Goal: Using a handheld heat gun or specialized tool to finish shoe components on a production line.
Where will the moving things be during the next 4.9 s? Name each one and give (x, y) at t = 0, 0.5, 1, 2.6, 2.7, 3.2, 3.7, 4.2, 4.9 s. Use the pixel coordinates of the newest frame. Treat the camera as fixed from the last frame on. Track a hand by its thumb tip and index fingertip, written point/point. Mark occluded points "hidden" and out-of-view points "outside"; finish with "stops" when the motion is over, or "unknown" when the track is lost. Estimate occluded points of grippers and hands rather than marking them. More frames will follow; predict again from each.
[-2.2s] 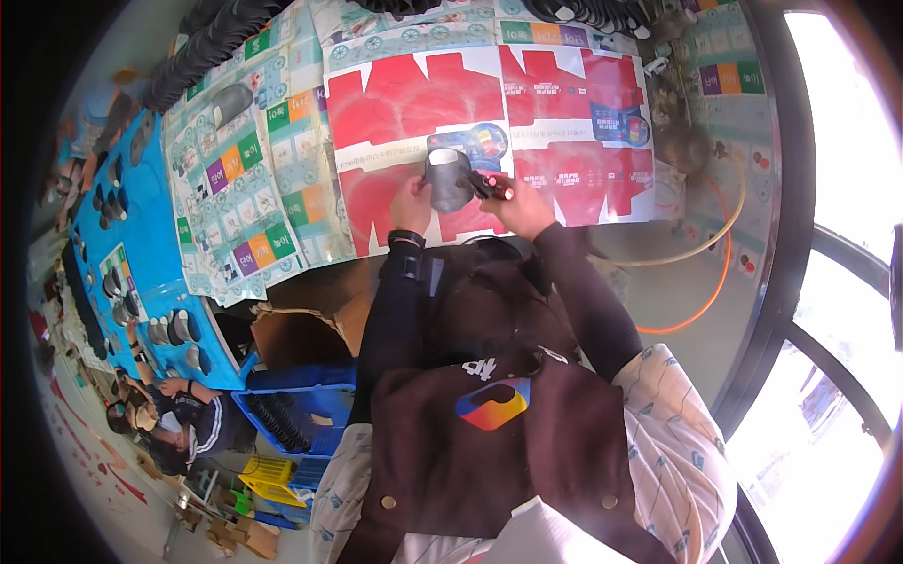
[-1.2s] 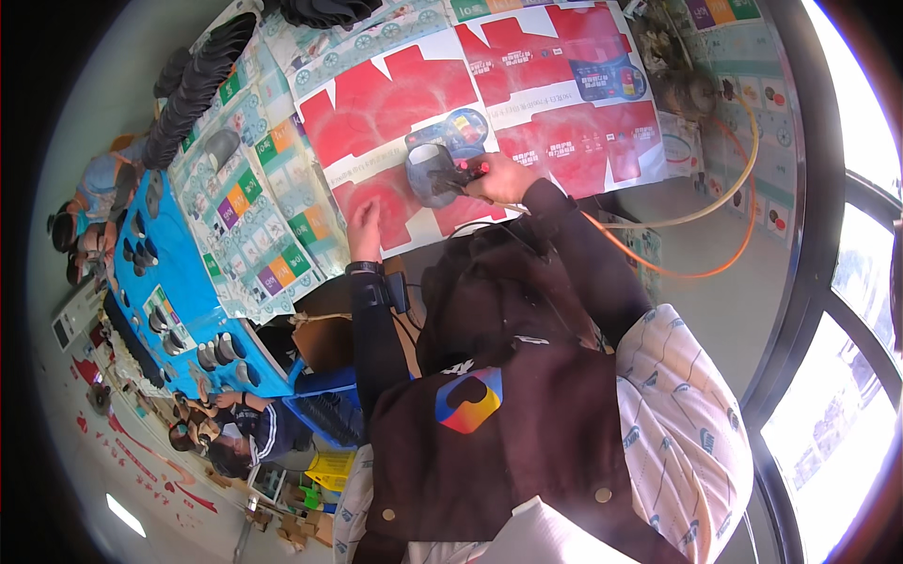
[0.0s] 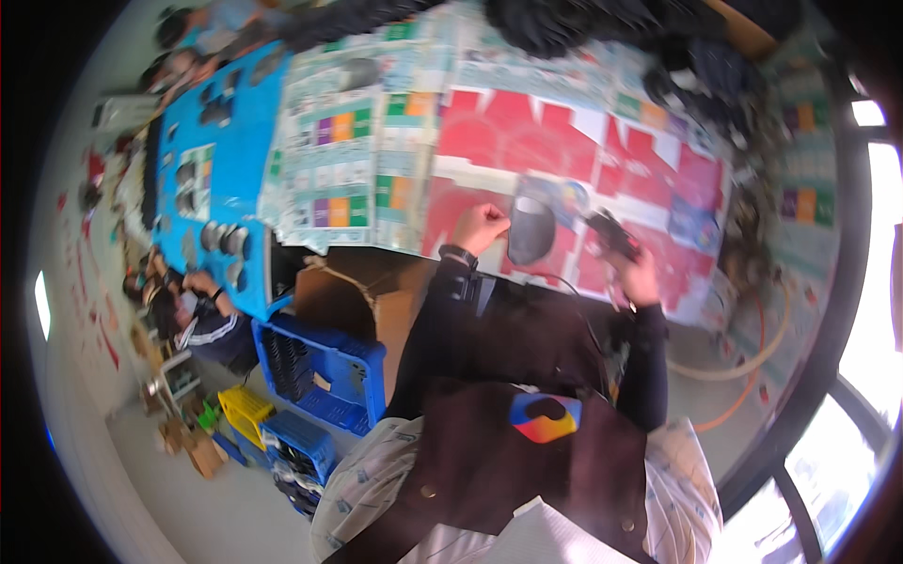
black spray gun: (612, 234) (636, 249) (618, 250) (627, 272) (625, 269) (605, 279) (615, 269) (604, 264) (602, 246)
dark shoe piece with white tip: (531, 228) (366, 115) (350, 111) stops
dark shoe piece with white tip: hidden hidden hidden hidden hidden (424, 141) (388, 260) (556, 228) (572, 237)
small stack of dark shoe pieces: hidden hidden hidden (431, 114) (431, 119) (438, 133) stops
left hand: (501, 215)/(495, 216) (354, 138)/(352, 129) (439, 70)/(419, 60) (435, 146)/(453, 137) (434, 155)/(450, 147) (429, 146)/(424, 156) (381, 254)/(372, 237) (546, 220)/(534, 214) (558, 224)/(553, 217)
right hand: (604, 251)/(603, 235) (629, 261)/(623, 246) (611, 260)/(615, 250) (622, 284)/(621, 270) (619, 285)/(617, 270) (601, 295)/(603, 272) (608, 285)/(622, 264) (608, 280)/(610, 267) (603, 254)/(606, 248)

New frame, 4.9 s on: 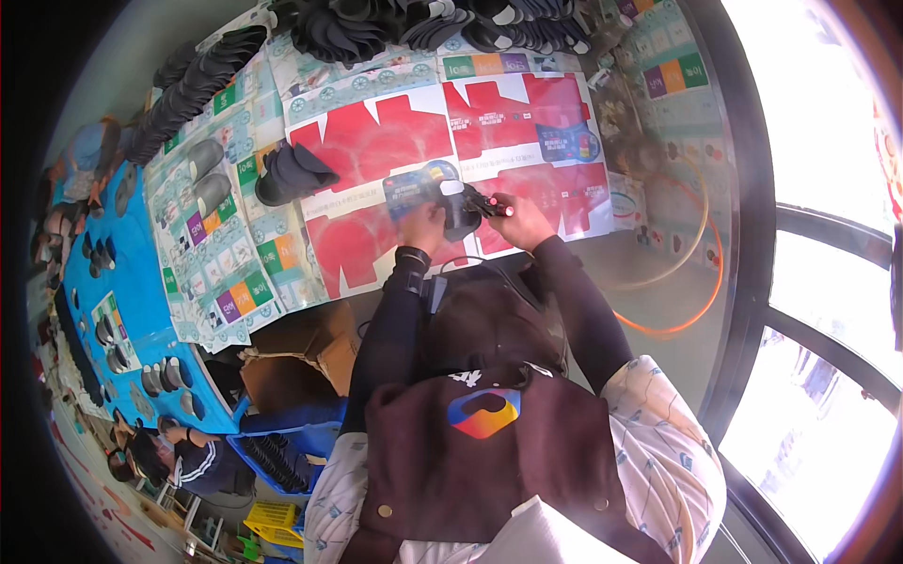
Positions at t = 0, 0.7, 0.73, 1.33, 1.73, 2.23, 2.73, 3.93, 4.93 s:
black spray gun: (488, 204) (500, 212) (496, 215) (491, 225) (488, 236) (497, 231) (484, 199) (498, 211) (527, 197)
dark shoe piece with white tip: (459, 210) (458, 211) (459, 210) (455, 210) (457, 211) (460, 209) (452, 209) (452, 209) (226, 246)
left hand: (441, 204)/(433, 200) (441, 207)/(437, 201) (441, 207)/(436, 201) (435, 209)/(429, 203) (438, 209)/(431, 202) (450, 208)/(436, 202) (417, 212)/(409, 208) (407, 205)/(401, 210) (232, 267)/(226, 268)
right hand: (493, 212)/(494, 205) (507, 214)/(510, 207) (506, 217)/(508, 210) (500, 228)/(499, 216) (493, 242)/(492, 226) (505, 233)/(505, 225) (487, 212)/(485, 206) (506, 226)/(502, 217) (535, 210)/(523, 201)

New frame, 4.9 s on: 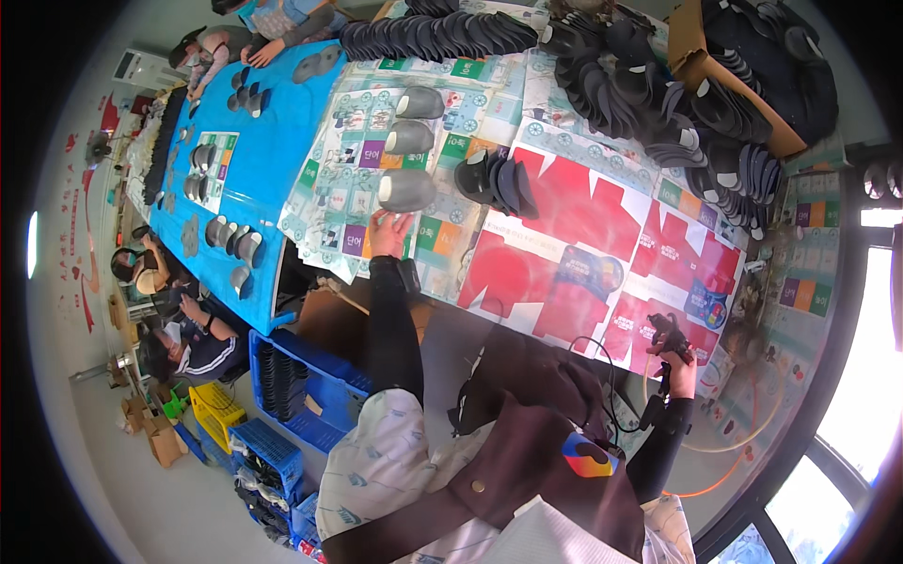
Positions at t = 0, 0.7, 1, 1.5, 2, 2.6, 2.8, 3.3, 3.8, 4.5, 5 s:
black spray gun: (669, 337) (651, 353) (653, 364) (651, 345) (624, 309) (620, 289) (624, 296) (616, 309) (626, 292) (621, 307) (613, 319)
dark shoe piece with white tip: (406, 190) (408, 172) stops
dark shoe piece with white tip: hidden (484, 179) (479, 177) (537, 291) (586, 277) stops
left hand: (395, 210)/(388, 205) (448, 183)/(438, 181) (467, 173)/(454, 176) (523, 276)/(520, 268) (571, 268)/(566, 256) (574, 271)/(571, 258) (575, 271)/(572, 259) (573, 269)/(570, 259) (571, 267)/(569, 261) (571, 269)/(570, 260) (581, 273)/(575, 262)
right hand: (668, 351)/(663, 338) (647, 364)/(645, 350) (646, 378)/(647, 363) (644, 360)/(647, 346) (620, 317)/(621, 310) (620, 295)/(624, 291) (627, 303)/(629, 300) (622, 311)/(625, 309) (622, 300)/(624, 292) (621, 316)/(623, 307) (613, 324)/(617, 315)

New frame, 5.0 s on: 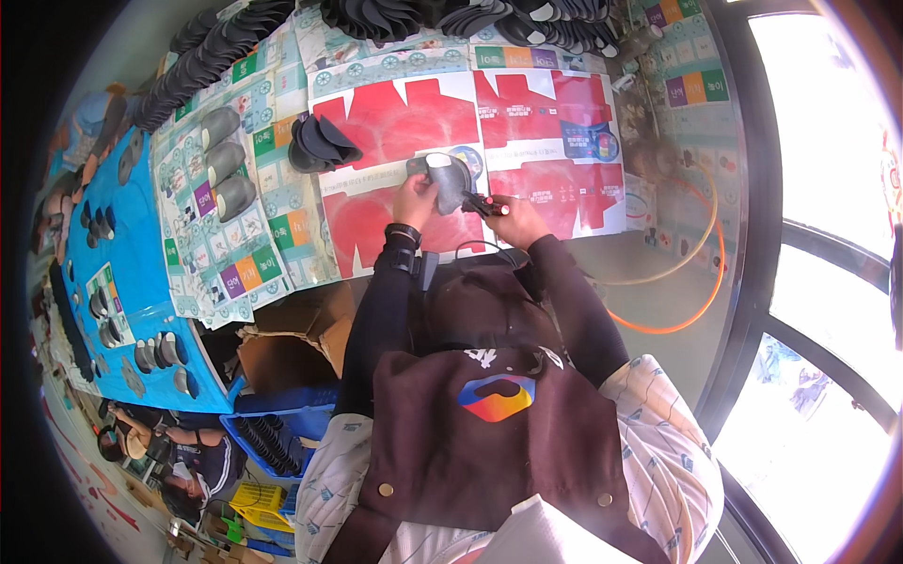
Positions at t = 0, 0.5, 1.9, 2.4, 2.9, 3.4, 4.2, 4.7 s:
black spray gun: (484, 206) (467, 171) (511, 180) (545, 191) (531, 174) (525, 188) (530, 197) (451, 200)
dark shoe piece with white tip: (447, 183) (436, 186) (436, 186) (452, 190) (249, 246) (242, 238) stops
dark shoe piece with white tip: hidden hidden hidden hidden hidden (318, 153) (302, 172) (396, 212)
left hand: (435, 182)/(425, 175) (406, 190)/(403, 187) (406, 179)/(402, 187) (429, 192)/(420, 194) (247, 269)/(241, 265) (245, 262)/(241, 262) (280, 176)/(274, 178) (382, 221)/(369, 209)
right hand: (486, 210)/(487, 200) (480, 180)/(478, 180) (515, 195)/(510, 187) (546, 206)/(538, 198) (538, 188)/(525, 178) (526, 203)/(517, 192) (534, 209)/(527, 196) (459, 218)/(456, 201)

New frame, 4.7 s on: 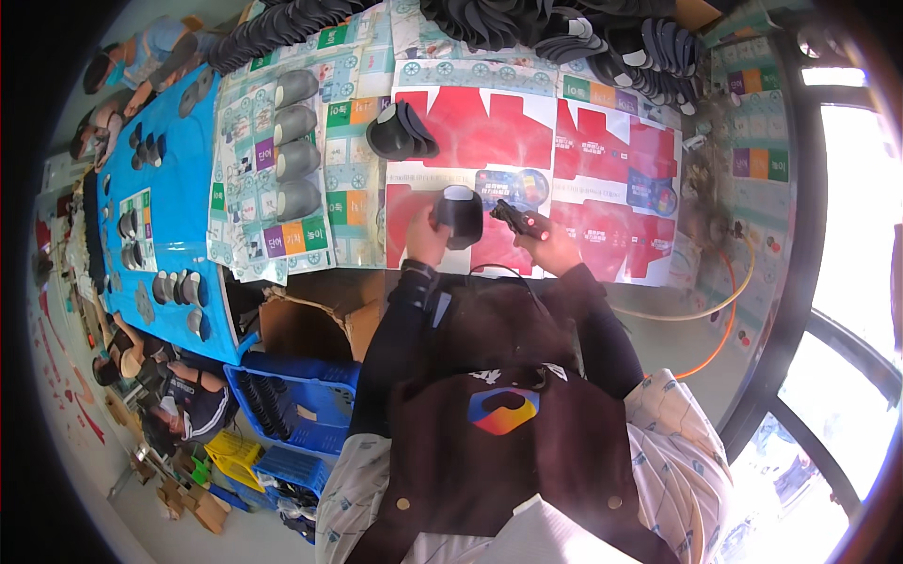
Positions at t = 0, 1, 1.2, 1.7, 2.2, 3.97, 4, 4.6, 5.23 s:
black spray gun: (516, 220) (505, 211) (495, 213) (505, 210) (496, 231) (509, 196) (509, 197) (498, 213) (536, 222)
dark shoe piece with white tip: (457, 216) (473, 210) (470, 211) (471, 211) (469, 212) (480, 212) (480, 212) (480, 212) (469, 210)
left hand: (442, 222)/(432, 207) (459, 207)/(460, 198) (459, 208)/(458, 199) (460, 206)/(460, 198) (457, 206)/(458, 200) (376, 212)/(377, 208) (375, 210)/(377, 206) (413, 196)/(415, 195) (452, 203)/(444, 206)
right hand: (520, 238)/(520, 222) (507, 217)/(513, 212) (496, 223)/(501, 216) (507, 220)/(511, 214) (504, 236)/(508, 230) (507, 212)/(508, 223) (510, 210)/(511, 221) (506, 228)/(506, 235) (541, 239)/(541, 229)

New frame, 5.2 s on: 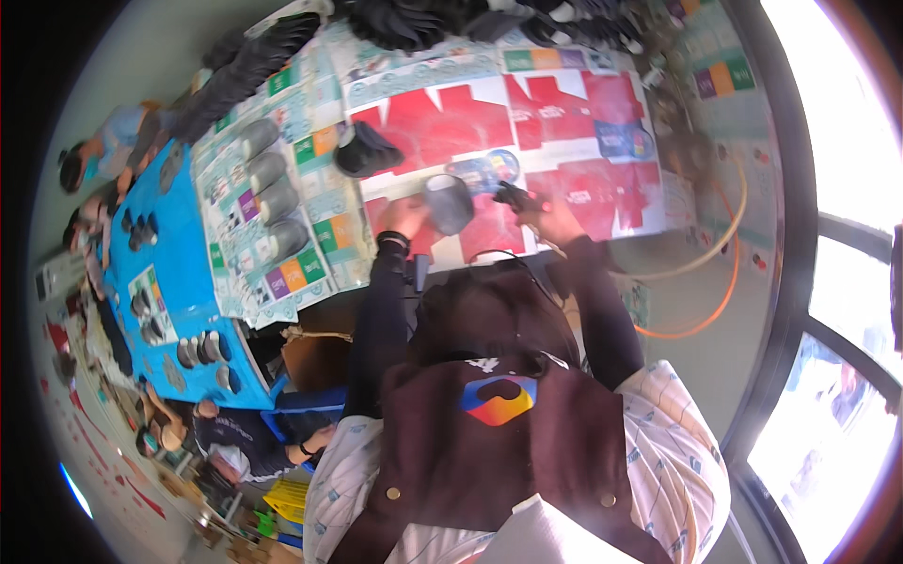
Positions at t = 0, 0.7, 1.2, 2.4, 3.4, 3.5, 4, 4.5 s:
black spray gun: (516, 199) (540, 196) (507, 200) (651, 181) (632, 151) (634, 158) (631, 166) (632, 168)
dark shoe piece with white tip: (447, 203) (313, 275) (290, 275) stops
dark shoe piece with white tip: (354, 152) (354, 152) (354, 152) (569, 162) (587, 154) stops
left hand: (433, 201)/(427, 206) (308, 291)/(301, 288) (300, 294)/(301, 287) (550, 158)/(538, 147) (561, 151)/(556, 144) stops
right hand: (524, 214)/(524, 204) (548, 211)/(537, 208) (522, 213)/(516, 211) (654, 195)/(649, 188) (635, 158)/(635, 151) (636, 161)/(635, 156) (637, 171)/(635, 167) (637, 172)/(634, 166)

